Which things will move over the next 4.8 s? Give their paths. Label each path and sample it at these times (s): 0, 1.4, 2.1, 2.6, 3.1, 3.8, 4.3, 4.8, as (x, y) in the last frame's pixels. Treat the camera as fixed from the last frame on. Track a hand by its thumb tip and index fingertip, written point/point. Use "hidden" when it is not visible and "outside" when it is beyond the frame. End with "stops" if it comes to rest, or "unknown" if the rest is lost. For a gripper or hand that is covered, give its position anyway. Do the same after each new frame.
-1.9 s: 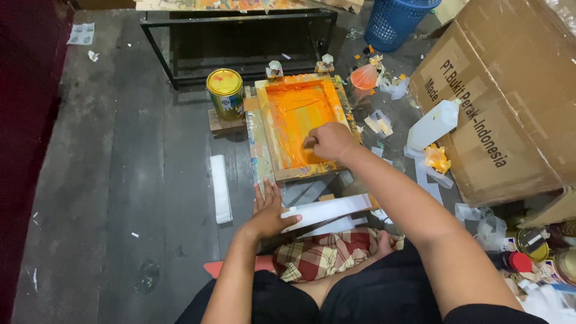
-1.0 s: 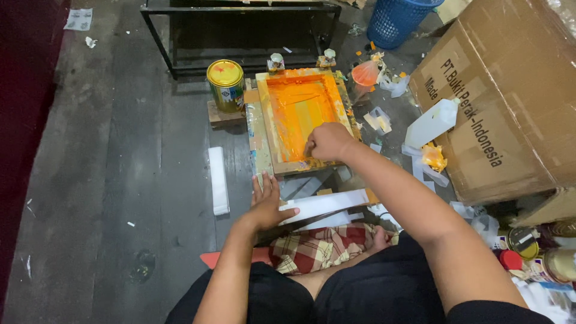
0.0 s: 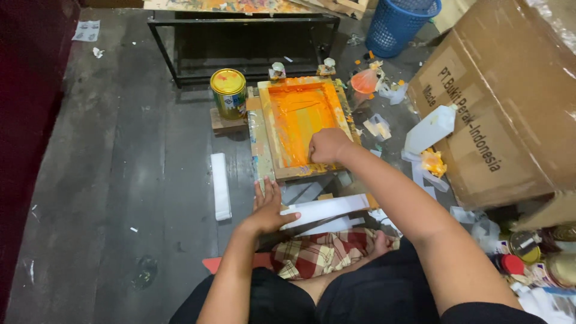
small wooden squeegee: (315, 152) (310, 140) (313, 152) (302, 122) (313, 156) (301, 126) (313, 153) (302, 128)
right hand: (312, 151)/(320, 159) (316, 139)/(310, 135) (317, 154)/(308, 149) (306, 128)/(298, 121) (317, 159)/(311, 161) (303, 136)/(294, 120) (314, 152)/(314, 156) (308, 135)/(294, 120)

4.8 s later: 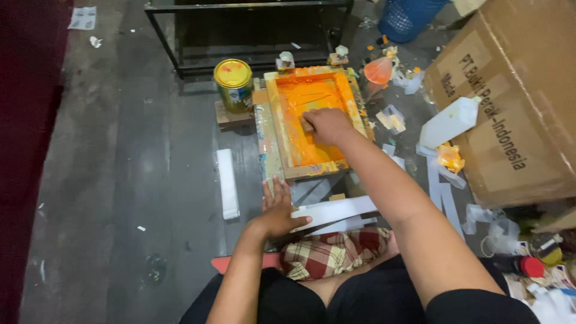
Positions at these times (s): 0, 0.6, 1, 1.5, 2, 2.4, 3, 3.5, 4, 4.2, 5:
small wooden squeegee: (311, 125) (341, 158) (359, 158) (362, 159) (378, 131) (384, 125) (373, 136) (360, 159) (364, 159) stops
wooden printing screen with orange ink: (315, 121) (315, 121) (315, 121) (317, 121) (324, 110) (327, 106) (325, 111) (319, 125) stops
translucent plastic strip: hidden hidden hidden hidden (320, 160) (314, 151) (319, 170) (334, 205) (352, 205) (355, 205) (348, 218)
left hand: (313, 221)/(283, 183) (312, 216)/(282, 186) (311, 206)/(279, 183) (317, 209)/(282, 183) (313, 188)/(303, 171) (317, 173)/(312, 157) (305, 195)/(304, 192) (309, 228)/(308, 222) (323, 240)/(323, 233) (323, 239)/(324, 232) (311, 247)/(309, 238)
right hand: (317, 132)/(303, 116) (352, 165)/(328, 147) (359, 175)/(348, 151) (360, 165)/(352, 152) (360, 150)/(369, 133) (364, 145)/(380, 121) (360, 152)/(369, 133) (351, 174)/(352, 150) (410, 197)/(405, 164) (361, 225)/(343, 212) (386, 193)/(383, 187)

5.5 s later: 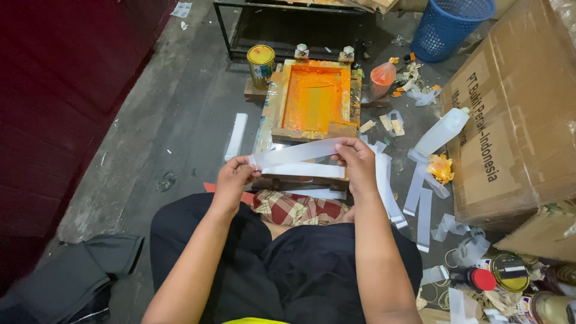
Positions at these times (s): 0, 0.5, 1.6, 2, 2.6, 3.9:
translucent plastic strip: (296, 153) (296, 158) (308, 156) (311, 148) (305, 158) (277, 161)
left hand: (253, 167)/(253, 161) (253, 171)/(252, 166) (266, 173)/(260, 166) (276, 170)/(267, 168) (280, 179)/(270, 181) (240, 168)/(230, 168)
right hand: (337, 146)/(339, 140) (336, 151)/(336, 146) (358, 152)/(355, 137) (324, 151)/(311, 136) (275, 166)/(266, 159) (300, 151)/(293, 145)

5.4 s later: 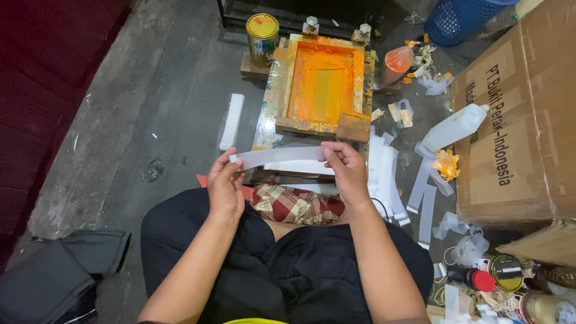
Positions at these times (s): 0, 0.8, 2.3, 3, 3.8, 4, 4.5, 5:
translucent plastic strip: (280, 155) (287, 150) (307, 153) (335, 157) (319, 167) (314, 170) (302, 171) (294, 168)
left hand: (241, 163)/(234, 150) (242, 162)/(239, 160) (266, 170)/(259, 161) (289, 181)/(292, 174) (264, 168)/(272, 187) (261, 167)/(267, 188) (250, 164)/(253, 185) (248, 162)/(246, 177)
right hand: (327, 150)/(325, 142) (331, 153)/(331, 149) (337, 149)/(344, 133) (299, 168)/(296, 159) (318, 156)/(314, 152) (324, 154)/(320, 149) (332, 151)/(329, 146) (334, 150)/(327, 146)

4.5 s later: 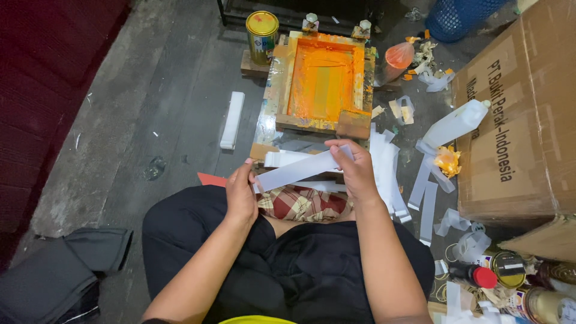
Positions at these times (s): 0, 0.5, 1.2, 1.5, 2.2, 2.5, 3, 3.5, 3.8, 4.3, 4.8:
translucent plastic strip: (302, 168) (294, 166) (298, 160) (294, 154) (309, 162) (309, 164) (312, 168) (316, 162) (325, 161) (330, 144) (325, 145)
left hand: (250, 161)/(253, 182) (249, 159)/(247, 175) (261, 157)/(246, 140) (263, 149)/(255, 139) (278, 154)/(278, 141) (272, 157)/(277, 142) (276, 162)/(278, 144) (270, 161)/(274, 147) (279, 164)/(276, 154) (284, 146)/(280, 139) (279, 142)/(278, 136)
right hand: (333, 148)/(330, 143) (334, 147)/(327, 143) (334, 161)/(331, 150) (335, 165)/(336, 155) (344, 173)/(348, 168) (344, 183)/(349, 155) (354, 174)/(355, 141) (361, 161)/(364, 138) (373, 153)/(376, 133) (366, 141)/(362, 127) (350, 136)/(341, 123)

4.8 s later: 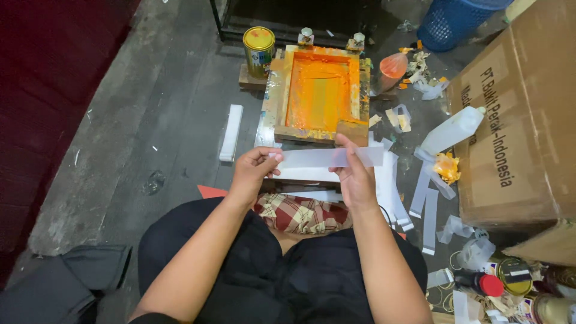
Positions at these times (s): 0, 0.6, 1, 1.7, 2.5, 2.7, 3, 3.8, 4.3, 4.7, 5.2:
translucent plastic strip: (327, 157) (337, 160) (336, 164) (332, 160) (303, 150) (303, 150) (304, 147) (309, 146) (307, 151) (312, 150) (298, 151)
left hand: (281, 156)/(279, 150) (289, 166)/(287, 159) (296, 171)/(294, 163) (286, 163)/(283, 156) (259, 154)/(259, 147) (259, 154)/(258, 148) (258, 153)/(257, 149) (261, 157)/(263, 148) (258, 153)/(263, 146) (271, 154)/(265, 142) (259, 147)/(247, 132)
right hand: (351, 148)/(342, 135) (314, 159)/(308, 147) (299, 167)/(292, 159) (321, 157)/(314, 151) (346, 148)/(340, 141) (345, 149)/(340, 141) (347, 149)/(344, 144) (357, 149)/(353, 141) (354, 151)/(355, 144) (352, 150)/(363, 135) (341, 159)/(346, 146)

